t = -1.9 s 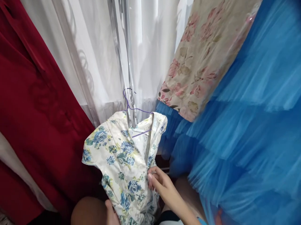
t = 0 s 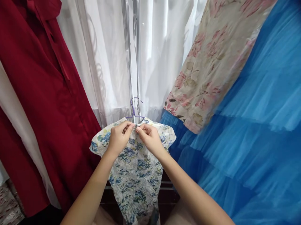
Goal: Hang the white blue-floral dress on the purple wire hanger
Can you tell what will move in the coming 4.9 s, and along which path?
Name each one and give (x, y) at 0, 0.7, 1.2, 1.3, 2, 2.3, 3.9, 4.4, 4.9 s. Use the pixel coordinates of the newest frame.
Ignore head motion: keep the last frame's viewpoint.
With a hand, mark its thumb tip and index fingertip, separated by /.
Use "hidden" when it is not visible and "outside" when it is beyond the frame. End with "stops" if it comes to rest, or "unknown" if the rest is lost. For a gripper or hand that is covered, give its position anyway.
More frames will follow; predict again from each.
white blue-floral dress: (135, 166) (138, 170) (151, 197) (151, 203) (149, 175) (132, 167) (115, 184) (109, 190) (137, 161)
purple wire hanger: (135, 117) (135, 117) (135, 117) (135, 117) (135, 117) (135, 117) hidden (132, 152) (145, 111)
left hand: (135, 126)/(136, 127) (110, 149)/(111, 153) (162, 192)/(167, 179) (156, 182)/(158, 166) (126, 172)/(123, 180) (99, 154)/(100, 157) unknown
right hand: (136, 128)/(140, 134) (141, 166)/(146, 172) (148, 181)/(146, 194) (152, 185)/(148, 191) (168, 128)/(167, 129) (148, 126)/(144, 123) (129, 218)/(113, 188) (156, 174)/(155, 150) (165, 131)/(169, 123)

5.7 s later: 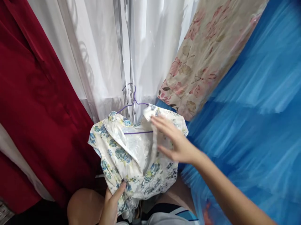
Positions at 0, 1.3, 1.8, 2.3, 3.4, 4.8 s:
white blue-floral dress: (139, 162) (136, 161) (140, 158) (137, 156) (140, 155) (152, 146)
left hand: (123, 182)/(118, 173) (126, 187)/(119, 177) (146, 185)/(147, 180) (146, 185)/(147, 190) (137, 118)/(138, 113) (113, 130)/(113, 130)
right hand: (159, 155)/(153, 128) (146, 176)/(148, 185) (148, 184)/(150, 192) (148, 133)/(148, 140) (143, 119)/(143, 123) (158, 142)/(161, 146)

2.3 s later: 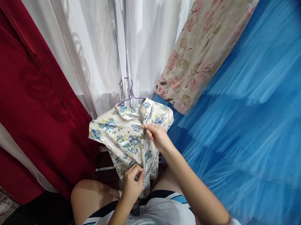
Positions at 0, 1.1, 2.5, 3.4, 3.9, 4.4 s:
white blue-floral dress: (134, 147) (136, 145) (149, 138) (145, 150) (161, 181) (145, 178)
left hand: (143, 172)/(143, 177) (133, 111)/(135, 107) (111, 124)/(111, 124) (134, 136)/(136, 137) (164, 162)/(169, 157) (127, 165)/(119, 172)
right hand: (144, 125)/(144, 132) (139, 111)/(140, 116) (155, 134)/(157, 138) (164, 139)/(165, 141) unknown

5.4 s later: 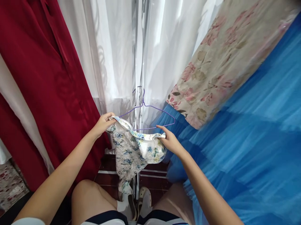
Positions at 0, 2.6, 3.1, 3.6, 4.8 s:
white blue-floral dress: (134, 150) (143, 164) hidden hidden (130, 155)
purple wire hanger: (143, 114) hidden hidden (134, 112) (134, 112)
right hand: (160, 137)/(156, 125) (176, 222)/(158, 198) unknown

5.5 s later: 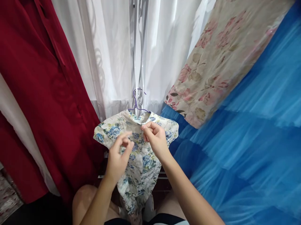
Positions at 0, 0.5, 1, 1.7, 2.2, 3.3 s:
white blue-floral dress: (137, 159) (139, 156) (142, 156) (135, 161) (166, 193) (145, 164)
left hand: (132, 145)/(131, 135) (140, 130)/(141, 127) (145, 129)/(144, 132) (103, 138)/(103, 142) (168, 187)/(173, 180) (129, 163)/(128, 165)
right hand: (142, 126)/(144, 132) (145, 128)/(146, 136) (145, 127)/(146, 134) (140, 163)/(145, 170) (168, 172)/(159, 188) (156, 117)/(153, 114)

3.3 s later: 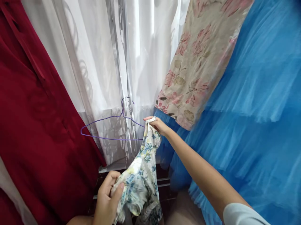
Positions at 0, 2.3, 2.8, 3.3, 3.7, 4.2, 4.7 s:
white blue-floral dress: (141, 178) (112, 190) (96, 221) (136, 183) (136, 178) stops
purple wire hanger: (120, 126) hidden (101, 169) (144, 132) (132, 127) (138, 124) (138, 124)
right hand: (148, 124)/(144, 120) outside/(109, 214) (146, 174)/(138, 145) (171, 154)/(169, 135) (165, 138)/(160, 121) (152, 197)/(151, 198) (144, 193)/(148, 209)

